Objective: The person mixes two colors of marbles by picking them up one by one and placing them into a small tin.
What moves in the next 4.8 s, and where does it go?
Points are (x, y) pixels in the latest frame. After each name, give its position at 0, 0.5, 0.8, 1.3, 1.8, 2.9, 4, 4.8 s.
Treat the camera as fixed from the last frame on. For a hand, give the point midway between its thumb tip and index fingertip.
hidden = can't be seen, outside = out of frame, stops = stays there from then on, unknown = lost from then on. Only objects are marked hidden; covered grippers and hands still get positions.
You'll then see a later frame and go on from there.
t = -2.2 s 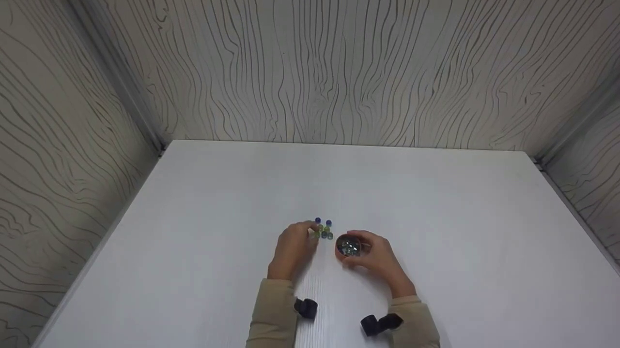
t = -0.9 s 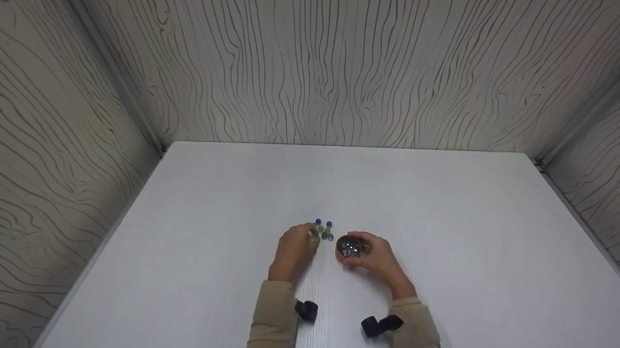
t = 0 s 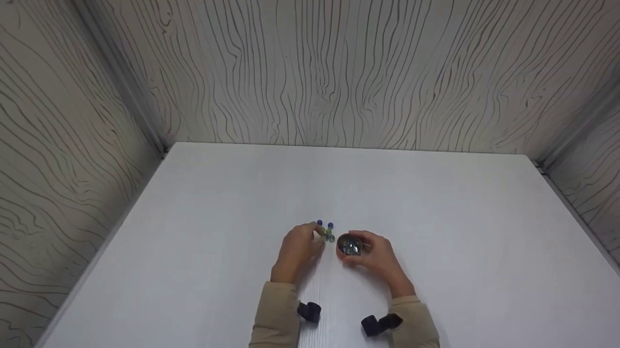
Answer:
green glass marble: (324, 239) (328, 239) (331, 239) (336, 239) (342, 240) hidden hidden hidden
left hand: (330, 246) (336, 245) (339, 245) (343, 246) (348, 248) (350, 250) (341, 245) (339, 245)

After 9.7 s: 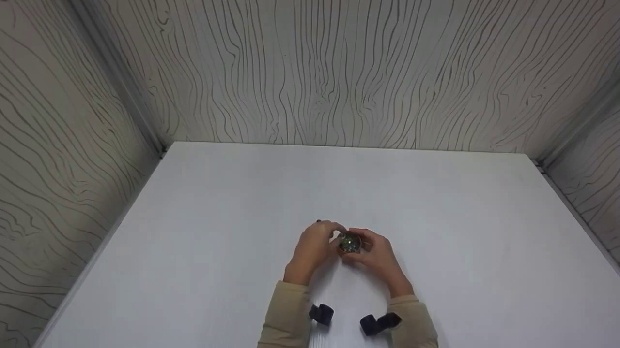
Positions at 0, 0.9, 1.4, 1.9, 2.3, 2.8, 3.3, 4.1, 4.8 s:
left hand: (349, 243) (353, 246) (353, 247) (352, 245) (348, 245) (339, 242) (337, 241) (334, 245) (333, 244)

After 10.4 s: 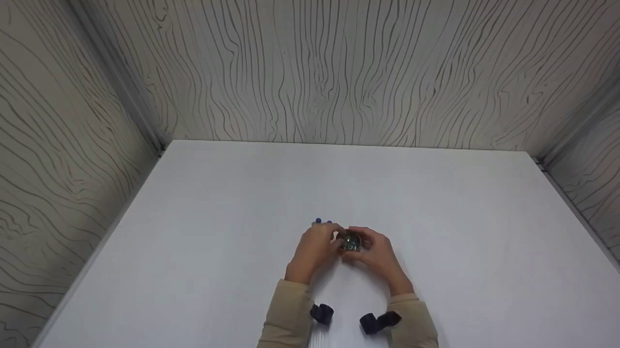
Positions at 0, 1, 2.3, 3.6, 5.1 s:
left hand: (350, 245) (343, 242) (330, 236) (320, 231) (321, 231)

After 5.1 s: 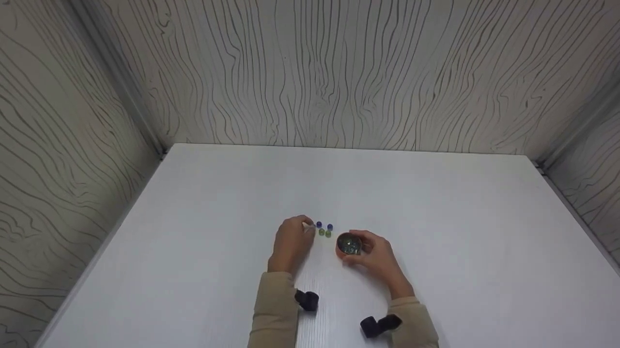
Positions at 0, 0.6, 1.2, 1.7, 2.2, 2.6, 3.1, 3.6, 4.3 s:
green glass marble: (314, 228) (317, 227) (323, 226) (335, 229) (339, 233) (342, 236) (345, 240) hidden hidden
left hand: (321, 234) (324, 236) (331, 236) (341, 239) (346, 242) (349, 245) (352, 248) (354, 249) (350, 244)

